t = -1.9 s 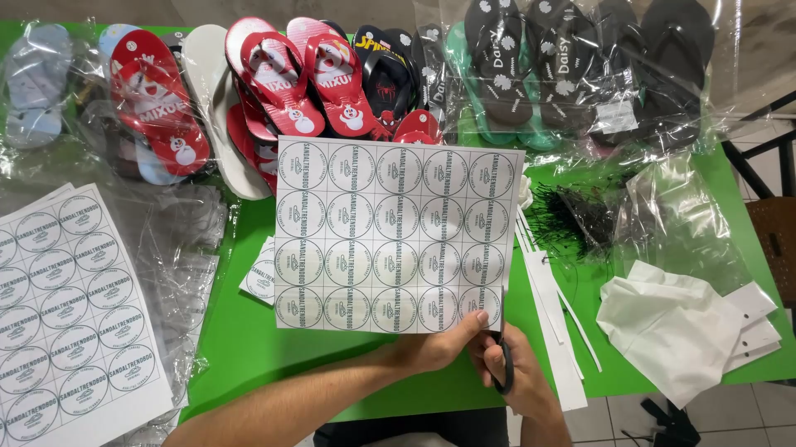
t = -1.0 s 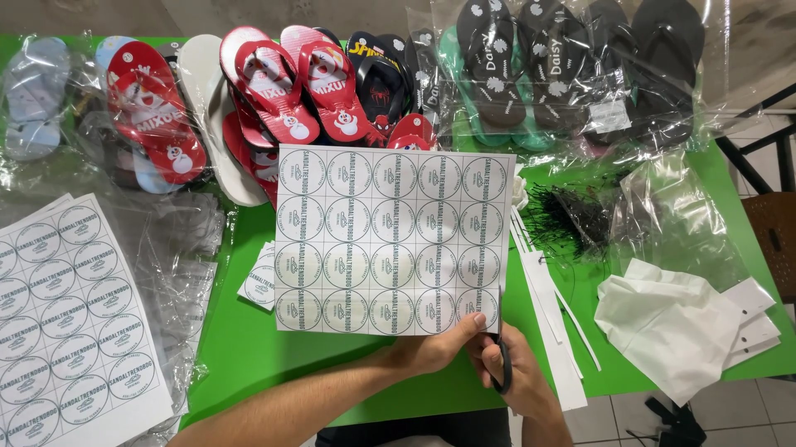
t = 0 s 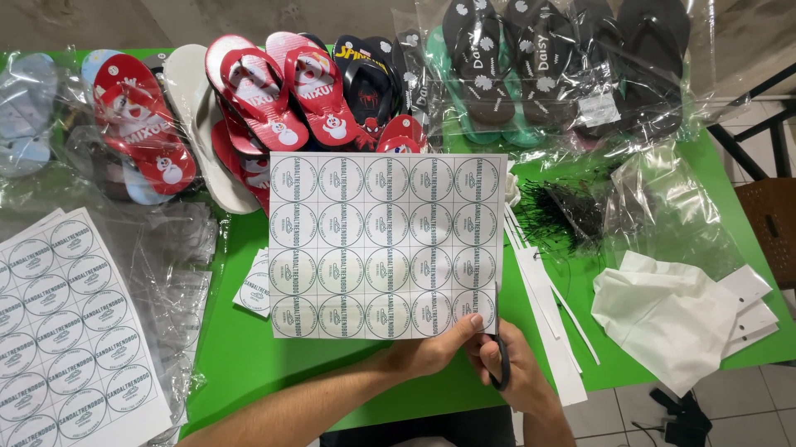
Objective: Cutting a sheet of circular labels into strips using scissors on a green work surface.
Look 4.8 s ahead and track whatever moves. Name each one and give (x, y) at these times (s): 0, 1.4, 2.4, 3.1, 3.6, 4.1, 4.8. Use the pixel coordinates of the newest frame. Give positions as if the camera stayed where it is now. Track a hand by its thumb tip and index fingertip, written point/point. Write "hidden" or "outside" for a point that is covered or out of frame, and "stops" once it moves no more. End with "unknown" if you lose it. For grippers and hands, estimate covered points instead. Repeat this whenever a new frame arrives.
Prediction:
left hand: (484, 318)/(493, 343) (485, 321)/(495, 334) (484, 325)/(495, 332) (484, 324)/(497, 326) (485, 327)/(498, 332) (488, 331)/(490, 361) (487, 329)/(494, 343)
right hand: (490, 350)/(480, 358) (493, 347)/(477, 352) (492, 346)/(470, 346) (490, 344)/(472, 347) (493, 343)/(459, 331) (496, 346)/(462, 334) (495, 345)/(462, 309)

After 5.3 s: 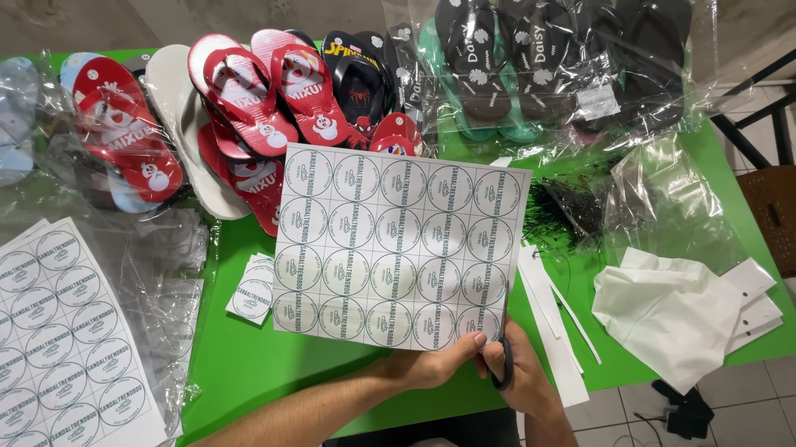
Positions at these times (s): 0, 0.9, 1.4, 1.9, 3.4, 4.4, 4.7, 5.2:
left hand: (484, 340)/(483, 371) (485, 341)/(485, 372) (485, 341)/(491, 363) (485, 341)/(486, 369) (488, 341)/(494, 355) (494, 348)/(496, 361) (490, 346)/(495, 362) (495, 349)/(506, 334)

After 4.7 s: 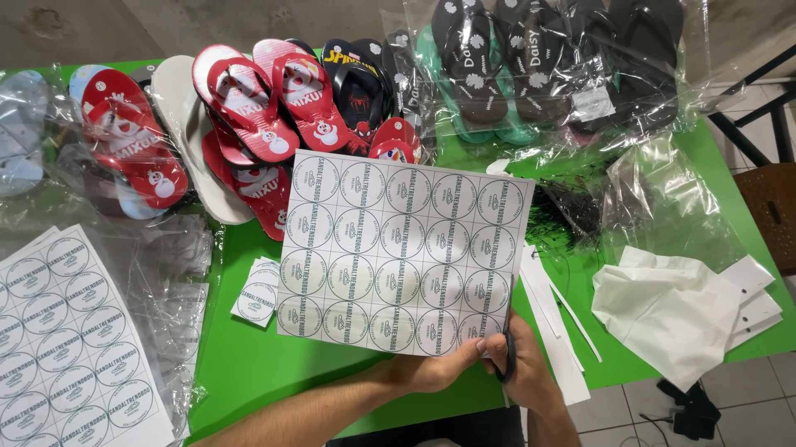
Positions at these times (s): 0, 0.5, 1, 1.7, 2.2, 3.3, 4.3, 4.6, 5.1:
black-handled scissors: (507, 330) (509, 329) (510, 328) (511, 325) (514, 325) (517, 322) stops
left hand: (489, 344)/(495, 360) (494, 347)/(505, 333) (492, 349)/(505, 307) stops
right hand: (490, 340)/(471, 301) (494, 340)/(474, 303) (497, 336)/(471, 302) (498, 333)/(476, 292) (499, 332)/(477, 291) (500, 329)/(478, 301) (500, 324)/(481, 300) (504, 324)/(487, 295) (507, 322)/(485, 294)

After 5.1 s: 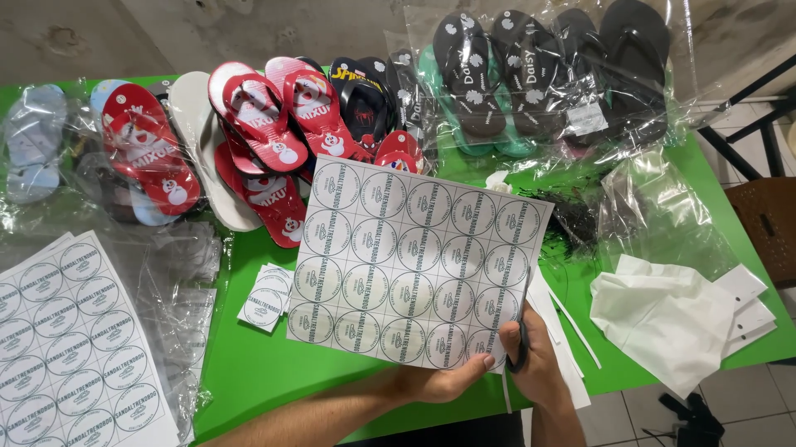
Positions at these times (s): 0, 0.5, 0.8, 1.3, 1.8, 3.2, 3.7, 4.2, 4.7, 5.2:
black-handled scissors: (521, 320) (522, 320) (523, 319) (525, 317) (527, 316) (532, 313) stops
left hand: (492, 358)/(503, 310) (491, 359)/(504, 312) (491, 360)/(502, 312) (492, 362)/(506, 316) (492, 365)/(505, 313) (494, 370)/(509, 320) stops
right hand: (509, 325)/(486, 299) (509, 323)/(491, 292) (511, 324)/(496, 322) (513, 320)/(495, 284) (515, 319)/(494, 282) (519, 313)/(500, 301) (520, 315)/(504, 310) (524, 316)/(502, 287) (524, 315)/(510, 320) (523, 314)/(499, 287)

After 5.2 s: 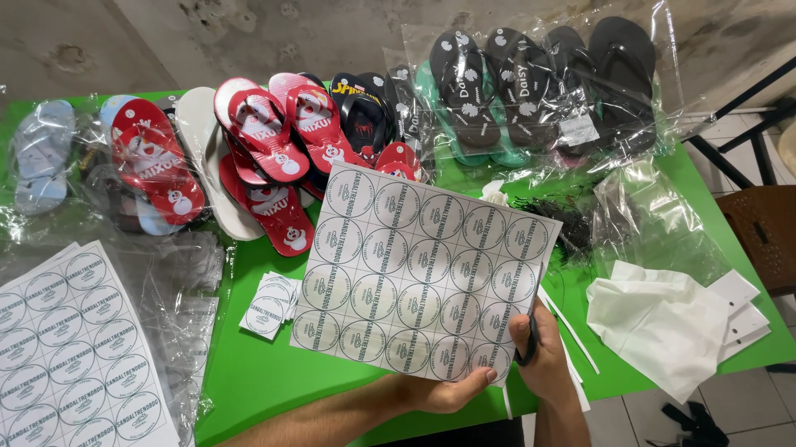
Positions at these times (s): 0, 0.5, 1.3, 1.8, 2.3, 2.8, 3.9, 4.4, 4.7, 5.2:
right hand: (519, 317)/(496, 292) (524, 318)/(505, 283) (526, 317)/(502, 280) (526, 317)/(508, 288) (529, 315)/(513, 279) (529, 315)/(508, 283) (529, 311)/(506, 286) (530, 310)/(509, 287) (533, 311)/(514, 307) (537, 311)/(527, 323)

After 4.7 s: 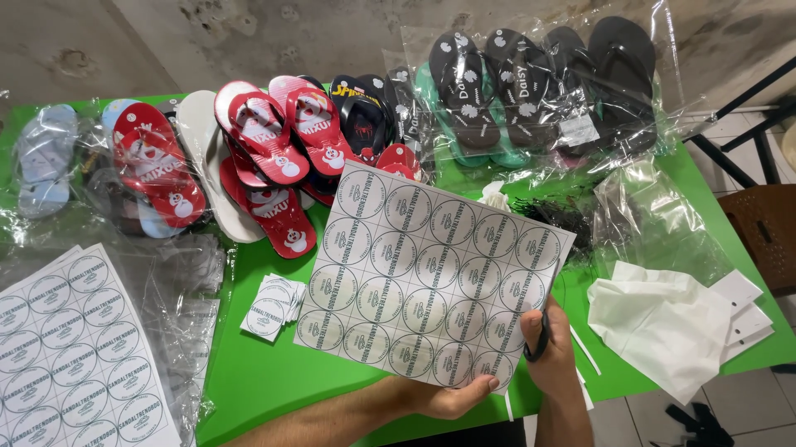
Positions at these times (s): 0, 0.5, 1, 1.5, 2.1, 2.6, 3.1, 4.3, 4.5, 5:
black-handled scissors: (545, 309) (546, 309) (548, 308) (550, 309) (552, 307) (555, 306) (557, 305) (563, 303) stops
left hand: (494, 385)/(513, 336) (493, 385)/(512, 338) (494, 386)/(513, 338) (496, 385)/(516, 341) (495, 392)/(511, 345) (494, 395)/(509, 348) (494, 394)/(508, 350) (495, 396)/(509, 353) (493, 400)/(508, 353) (496, 398)/(514, 351)
right hand: (534, 311)/(515, 307) (537, 311)/(528, 323) (539, 311)/(527, 322) (541, 311)/(531, 324) (543, 308)/(521, 299) (545, 305)/(536, 321) (546, 304)/(531, 311) (557, 303)/(544, 318) (550, 299)/(541, 310) (555, 300)/(542, 306)

